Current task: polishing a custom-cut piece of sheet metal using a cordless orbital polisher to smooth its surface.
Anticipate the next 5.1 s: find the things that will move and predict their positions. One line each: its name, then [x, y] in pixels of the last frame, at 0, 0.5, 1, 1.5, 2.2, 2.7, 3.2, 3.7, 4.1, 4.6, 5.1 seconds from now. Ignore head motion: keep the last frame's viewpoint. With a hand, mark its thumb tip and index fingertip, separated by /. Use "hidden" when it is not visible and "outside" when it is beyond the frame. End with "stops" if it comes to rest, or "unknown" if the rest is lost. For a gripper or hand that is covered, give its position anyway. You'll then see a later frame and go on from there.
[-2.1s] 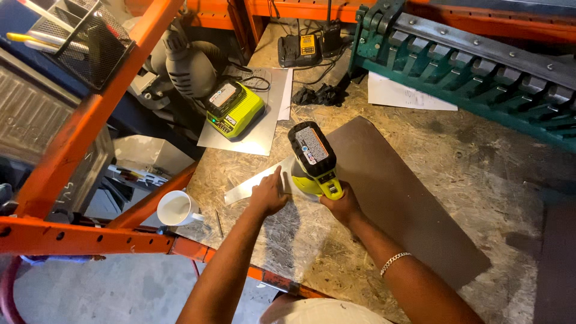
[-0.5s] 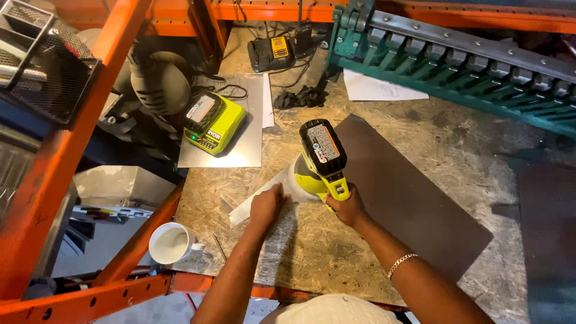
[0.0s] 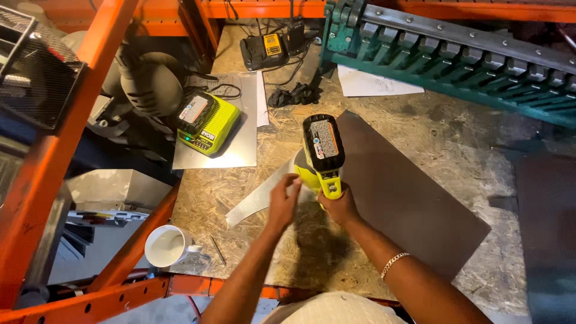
lime-green cordless orbital polisher: [321, 157] [317, 147] [319, 155] [315, 163] [288, 169] [279, 177] [262, 185] [235, 199] [223, 205] [223, 207] [233, 202]
left hand: [302, 185]/[299, 179] [330, 177]/[322, 176] [323, 181]/[317, 187] [321, 189]/[313, 195] [293, 195]/[290, 198] [285, 205]/[283, 202] [269, 212]/[270, 207] [247, 225]/[248, 227] [235, 232]/[235, 236] [237, 236]/[227, 237] [248, 225]/[249, 228]
right hand: [319, 197]/[320, 195] [357, 210]/[371, 193] [391, 236]/[420, 195] [394, 235]/[418, 194] [395, 230]/[420, 193] stops

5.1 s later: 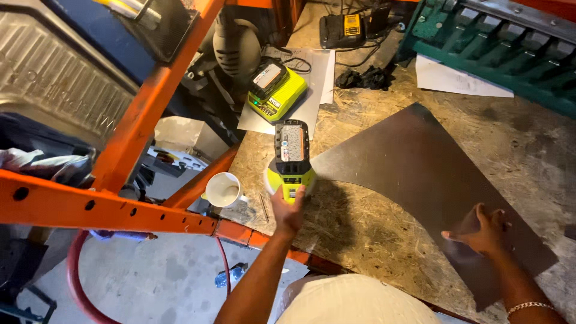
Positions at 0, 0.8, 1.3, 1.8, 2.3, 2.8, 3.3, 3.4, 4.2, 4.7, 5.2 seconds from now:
lime-green cordless orbital polisher: [292, 163] [296, 169] [286, 169] [292, 164] [317, 150] [355, 131] [397, 110] [402, 105] [446, 98] [455, 110] [406, 122]
left hand: [301, 187]/[300, 191] [307, 196]/[308, 203] [297, 196]/[298, 200] [304, 190]/[304, 199] [324, 177]/[323, 181] [360, 157]/[352, 162] [399, 130]/[388, 139] [404, 127]/[393, 135] [446, 124]/[433, 129] [454, 137]/[439, 144] [406, 146]/[393, 155]

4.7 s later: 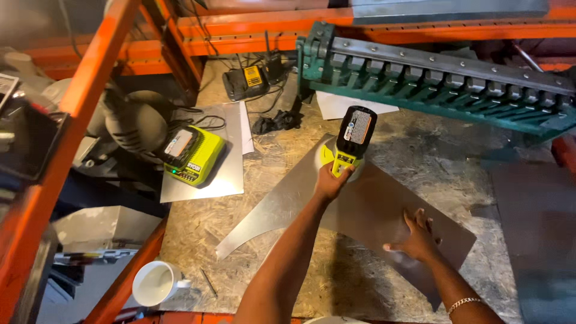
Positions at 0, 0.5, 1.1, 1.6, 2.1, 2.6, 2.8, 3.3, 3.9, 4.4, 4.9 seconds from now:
lime-green cordless orbital polisher: [349, 143] [314, 163] [283, 192] [261, 204] [271, 199] [313, 177] [321, 165] [345, 136] [388, 152] [376, 158] [326, 166]
left hand: [356, 167]/[347, 174] [320, 184]/[313, 194] [291, 219]/[289, 223] [275, 229]/[274, 231] [285, 223]/[285, 230] [325, 201]/[321, 207] [332, 189]/[328, 197] [355, 159]/[349, 168] [392, 177]/[388, 182] [382, 183]/[378, 184] [333, 190]/[328, 199]
right hand: [382, 251]/[405, 210] [383, 244]/[404, 206] [385, 244]/[406, 207] [383, 242]/[404, 205] [388, 248]/[403, 208] [398, 258]/[411, 216] [399, 259]/[415, 221] [416, 271]/[420, 225] stops

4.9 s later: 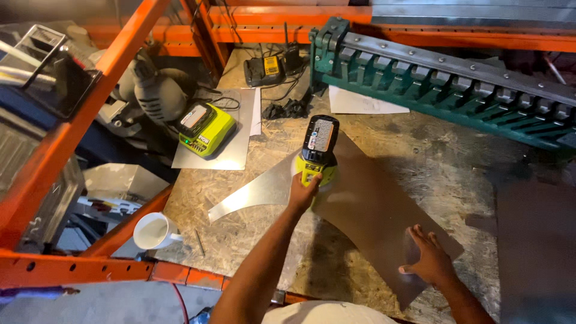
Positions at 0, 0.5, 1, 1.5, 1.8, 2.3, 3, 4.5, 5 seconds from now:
lime-green cordless orbital polisher: [318, 152] [311, 170] [341, 159] [354, 140] [373, 149] [389, 170] [333, 158] [341, 156] [373, 160]
left hand: [322, 175]/[316, 183] [316, 195]/[314, 200] [344, 183]/[338, 191] [359, 164]/[353, 173] [371, 174]/[370, 177] [381, 196]/[380, 197] [335, 181]/[331, 188] [347, 180]/[341, 186] [375, 185]/[369, 190]

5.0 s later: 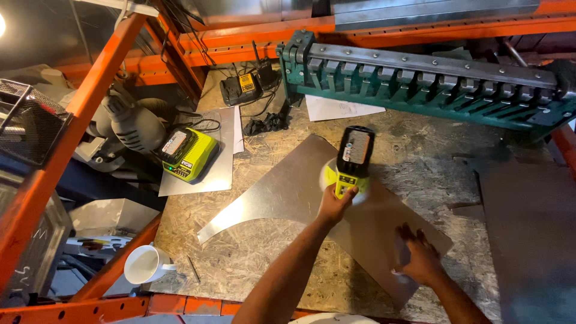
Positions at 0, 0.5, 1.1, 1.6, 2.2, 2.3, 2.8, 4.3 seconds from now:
lime-green cordless orbital polisher: [351, 165] [369, 182] [330, 177] [282, 176] [253, 182] [257, 181] [290, 172] [383, 188]
left hand: [356, 188]/[352, 194] [364, 207]/[363, 208] [331, 201]/[330, 204] [292, 198]/[290, 204] [276, 197]/[276, 202] [279, 197]/[279, 201] [304, 193]/[302, 201] [380, 215]/[379, 217]
right hand: [391, 272]/[399, 226] [392, 273]/[400, 226] [390, 270]/[401, 227] [389, 268]/[397, 226] [386, 268]/[396, 227] [385, 267]/[396, 227] [386, 269]/[395, 228] [384, 275]/[415, 232]

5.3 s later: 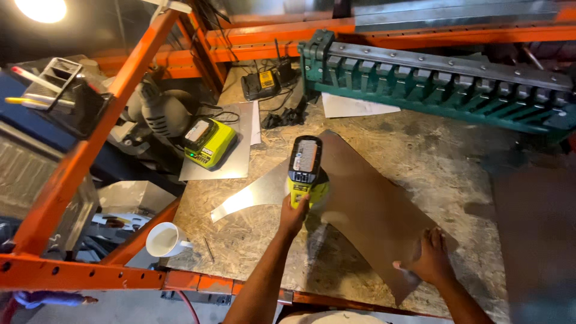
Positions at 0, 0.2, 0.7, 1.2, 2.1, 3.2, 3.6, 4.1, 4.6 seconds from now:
lime-green cordless orbital polisher: [305, 172] [286, 170] [272, 172] [308, 176] [373, 170] [416, 197] [392, 188] [333, 167] [288, 163]
left hand: [309, 195]/[307, 202] [294, 191]/[293, 199] [287, 191]/[288, 196] [317, 200]/[316, 206] [380, 196]/[374, 201] [409, 225]/[408, 225] [385, 216]/[383, 217] [334, 189]/[330, 196] [300, 183]/[297, 192]
right hand: [393, 266]/[426, 230] [393, 265]/[426, 229] [392, 264]/[426, 228] [392, 265]/[425, 229] [390, 268]/[425, 230] [434, 265]/[436, 249] [433, 266]/[438, 245] [422, 274]/[441, 243] [422, 275]/[440, 243]

